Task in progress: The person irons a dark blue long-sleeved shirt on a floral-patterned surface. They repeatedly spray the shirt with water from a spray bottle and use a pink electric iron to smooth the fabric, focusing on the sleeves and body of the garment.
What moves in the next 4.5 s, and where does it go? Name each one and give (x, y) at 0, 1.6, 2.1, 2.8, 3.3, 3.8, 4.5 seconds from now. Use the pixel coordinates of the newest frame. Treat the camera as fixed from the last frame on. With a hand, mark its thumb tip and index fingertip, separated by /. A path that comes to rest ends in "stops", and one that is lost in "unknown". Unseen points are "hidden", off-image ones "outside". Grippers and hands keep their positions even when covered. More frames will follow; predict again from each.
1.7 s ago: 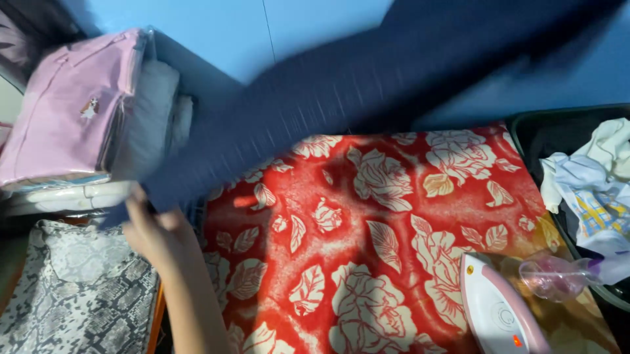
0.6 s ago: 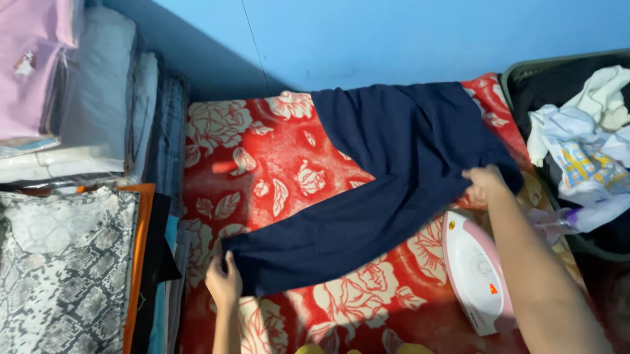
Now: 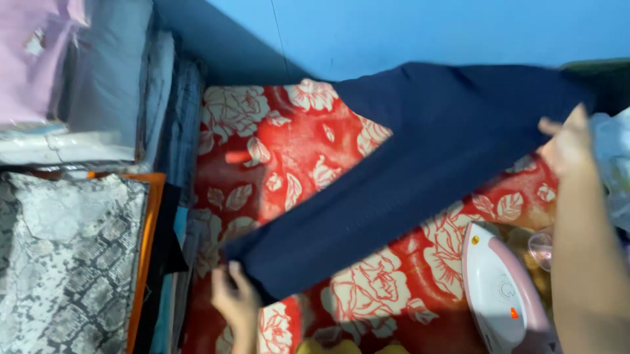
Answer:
dark blue long-sleeved shirt: (433, 138) outside outside (413, 148) (418, 161) (418, 137) (416, 170)
pink and white electric iron: (504, 292) (504, 292) (504, 292) (504, 292) (504, 292) (504, 292) (479, 312)
left hand: (230, 265)/(233, 267) (184, 208)/(181, 208) (69, 218)/(87, 219) (213, 261)/(211, 263) (242, 286)/(235, 290) (237, 290)/(228, 291) (240, 291)/(225, 290)

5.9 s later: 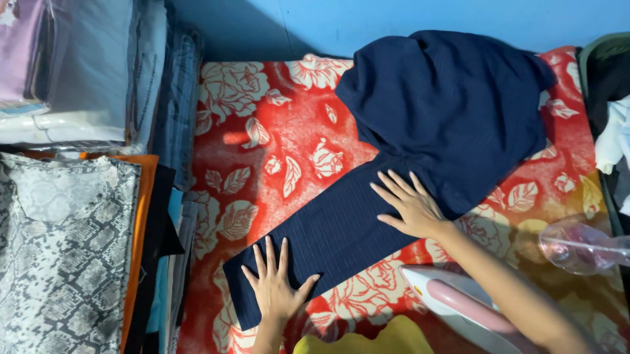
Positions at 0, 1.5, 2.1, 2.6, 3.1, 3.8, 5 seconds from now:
pink and white electric iron: (468, 310) (468, 310) (468, 310) (468, 310) (468, 310) (443, 256) (378, 228)
clear purple spray bottle: (583, 247) (394, 317) outside (566, 296) (587, 256) (573, 263) (573, 263)
left hand: (320, 275)/(283, 240) (279, 274)/(258, 254) (238, 298)/(233, 267) (244, 287)/(236, 265) (264, 275)/(249, 260) (281, 267)/(262, 244) (287, 272)/(262, 248)
right hand: (380, 210)/(376, 176) (387, 253)/(398, 254) outside/(357, 343) (601, 265)/outside (604, 233)/outside (448, 229)/(476, 242) (367, 197)/(401, 202)

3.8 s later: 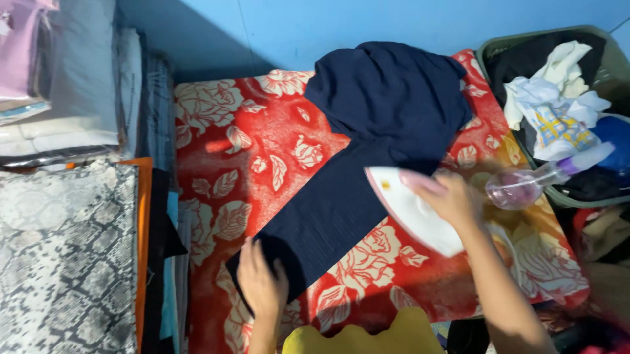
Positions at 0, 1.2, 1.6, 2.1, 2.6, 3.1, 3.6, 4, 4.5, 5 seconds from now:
pink and white electric iron: (418, 206) (360, 192) (278, 237) (287, 242) (300, 259) (313, 230) (308, 226) (335, 205) (373, 184) (335, 239)
left hand: (273, 266)/(251, 246) (280, 268)/(250, 251) (231, 288)/(219, 274) (215, 262)/(239, 251) (225, 266)/(242, 257) (243, 277)/(237, 256) (273, 269)/(246, 253) (275, 269)/(247, 253) (274, 269)/(246, 252) (263, 273)/(247, 251)
right hand: (415, 194)/(440, 200) (342, 177)/(372, 178) (253, 258)/(277, 232) (268, 273)/(286, 246) (295, 299)/(307, 267) (303, 246)/(322, 226) (288, 229)/(311, 214) (316, 195)/(342, 189) (355, 159)/(381, 161) (327, 257)/(343, 238)

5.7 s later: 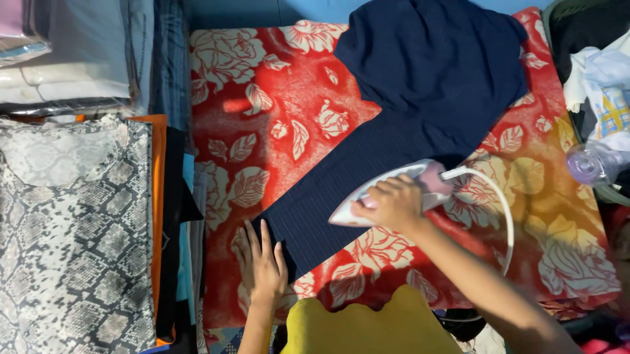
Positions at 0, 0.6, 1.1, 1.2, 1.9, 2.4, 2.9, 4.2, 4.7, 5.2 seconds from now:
pink and white electric iron: (392, 195) (466, 177) (458, 186) (417, 187) (413, 163) (446, 170) (472, 184) (359, 217) (442, 194) (489, 210)
left hand: (280, 246)/(262, 222) (279, 246)/(261, 223) (279, 244)/(260, 220) (281, 239)/(259, 217) (306, 236)/(283, 208) (307, 236)/(284, 208) unknown
right hand: (351, 198)/(372, 196) (441, 137)/(459, 147) (437, 162)/(443, 142) (397, 172)/(400, 149) (391, 148)/(393, 125) (427, 148)/(433, 125) (449, 160)/(461, 137) (332, 215)/(328, 189) (421, 174)/(429, 152) (468, 181)/(480, 165)

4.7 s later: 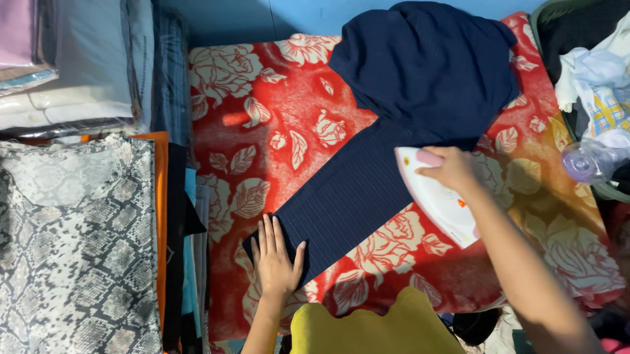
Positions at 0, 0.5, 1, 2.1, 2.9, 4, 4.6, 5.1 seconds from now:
pink and white electric iron: (440, 194) (487, 206) (347, 212) (463, 192) (387, 247) (455, 213) (313, 227) (333, 242)
left hand: (304, 243)/(272, 219) (303, 243)/(272, 219) (304, 245)/(271, 220) (304, 245)/(270, 219) (303, 244)/(272, 218) (279, 251)/(258, 229) (234, 263)/(230, 242) (250, 253)/(259, 231)
right hand: (419, 175)/(425, 152) (466, 179)/(477, 163) (320, 211)/(316, 188) (444, 169)/(453, 148) (360, 251)/(353, 225) (438, 200)/(439, 172) (286, 250)/(271, 230) (323, 284)/(296, 272)

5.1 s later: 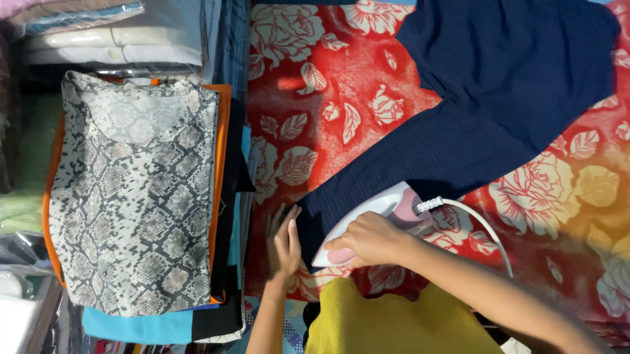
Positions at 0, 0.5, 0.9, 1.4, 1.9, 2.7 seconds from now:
pink and white electric iron: (372, 226) (425, 202) (500, 192) (522, 204) (426, 195) (530, 240)
left hand: (291, 222)/(301, 202) (316, 235)/(298, 208) (314, 236)/(295, 210) unknown
right hand: (357, 265)/(331, 249) (410, 234)/(388, 212) (476, 197)/(464, 168) (502, 178)/(515, 157) (400, 186)/(403, 161) (519, 206)/(536, 193)

